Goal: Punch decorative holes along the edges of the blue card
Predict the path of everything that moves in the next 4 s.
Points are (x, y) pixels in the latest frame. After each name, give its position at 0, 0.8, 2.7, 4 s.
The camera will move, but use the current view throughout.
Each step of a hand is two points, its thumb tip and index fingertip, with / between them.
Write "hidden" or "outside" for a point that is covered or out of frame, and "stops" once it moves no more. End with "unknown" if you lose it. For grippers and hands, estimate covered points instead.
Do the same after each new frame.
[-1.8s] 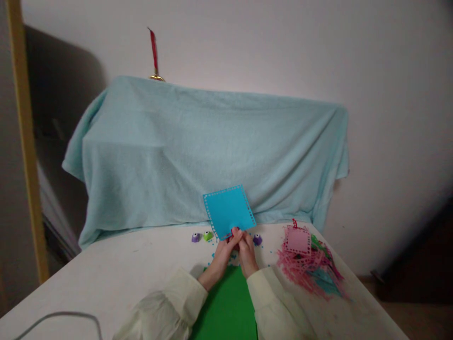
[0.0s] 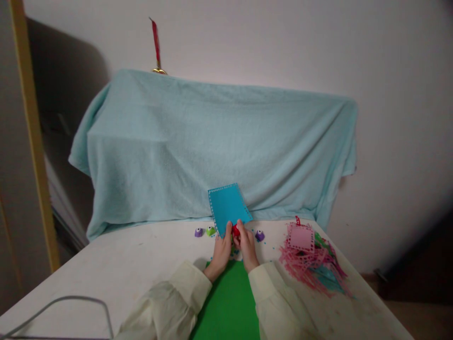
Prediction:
blue card with punched edges: (229, 207) (222, 211) (215, 233) (214, 234)
red craft hole punch: (236, 231) (233, 233) (248, 233) (248, 230)
left hand: (232, 225)/(237, 228) (230, 224)/(233, 234) (243, 235)/(245, 232) (236, 231)/(239, 230)
right hand: (241, 222)/(238, 239) (236, 225)/(234, 240) (250, 224)/(249, 233) (252, 221)/(249, 236)

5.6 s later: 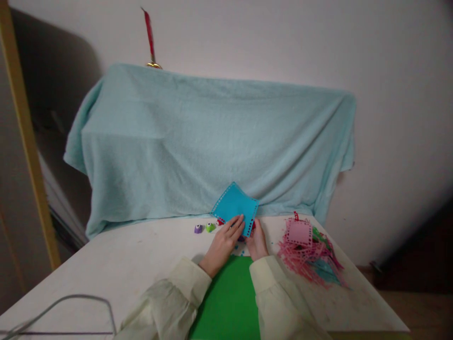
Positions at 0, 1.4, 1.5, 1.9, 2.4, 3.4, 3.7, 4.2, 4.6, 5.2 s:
blue card with punched edges: (236, 208) (229, 205) (229, 205) (218, 200) (229, 202) (229, 202) (230, 203) (235, 204) stops
red craft hole punch: hidden (241, 221) (247, 219) (245, 222) (235, 225) (234, 225) (234, 225) (237, 228) stops
left hand: (239, 237)/(249, 224) (227, 219)/(229, 232) (228, 222)/(228, 236) (225, 217)/(230, 225) (226, 219)/(225, 230) (225, 220)/(227, 226) (226, 220)/(227, 227) (229, 221)/(228, 234) (231, 223)/(232, 237) (231, 224)/(233, 238)

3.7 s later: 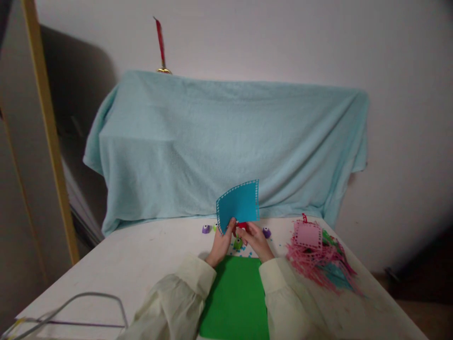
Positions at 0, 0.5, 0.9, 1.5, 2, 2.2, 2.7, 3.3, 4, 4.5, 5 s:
left hand: (234, 221)/(235, 228) (237, 222)/(236, 234) (239, 224)/(239, 238) (239, 225)/(240, 239) (249, 229)/(250, 236) (251, 232)/(249, 238) (240, 224)/(244, 240) (249, 231)/(250, 231) (242, 223)/(242, 239) (235, 220)/(235, 232) (240, 223)/(237, 237)
right hand: (239, 230)/(239, 229) (243, 226)/(242, 235) (247, 223)/(243, 227) (247, 223)/(243, 229) (246, 226)/(244, 225) (244, 227)/(243, 224) (243, 226)/(240, 230) (244, 226)/(241, 222) (247, 222)/(242, 224) (243, 223)/(239, 234) (241, 227)/(239, 237)

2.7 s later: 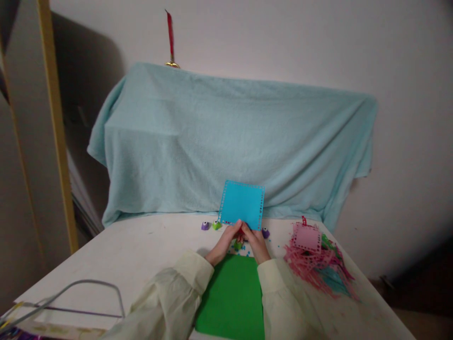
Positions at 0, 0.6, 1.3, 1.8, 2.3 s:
left hand: (240, 222)/(243, 239) (249, 230)/(250, 230) (242, 221)/(241, 238) (236, 218)/(235, 230) (240, 221)/(237, 235)

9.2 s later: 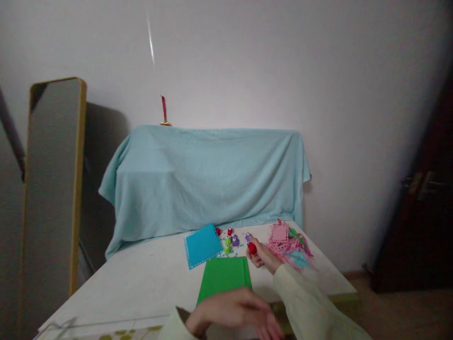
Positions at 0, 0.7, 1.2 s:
red craft hole punch: (252, 248) (243, 231) (241, 234)
left hand: (263, 295)/(262, 301) (234, 231)/(236, 226) (235, 234)/(237, 232)
right hand: (250, 239)/(250, 258) (244, 225)/(241, 239) (244, 226)/(242, 241)

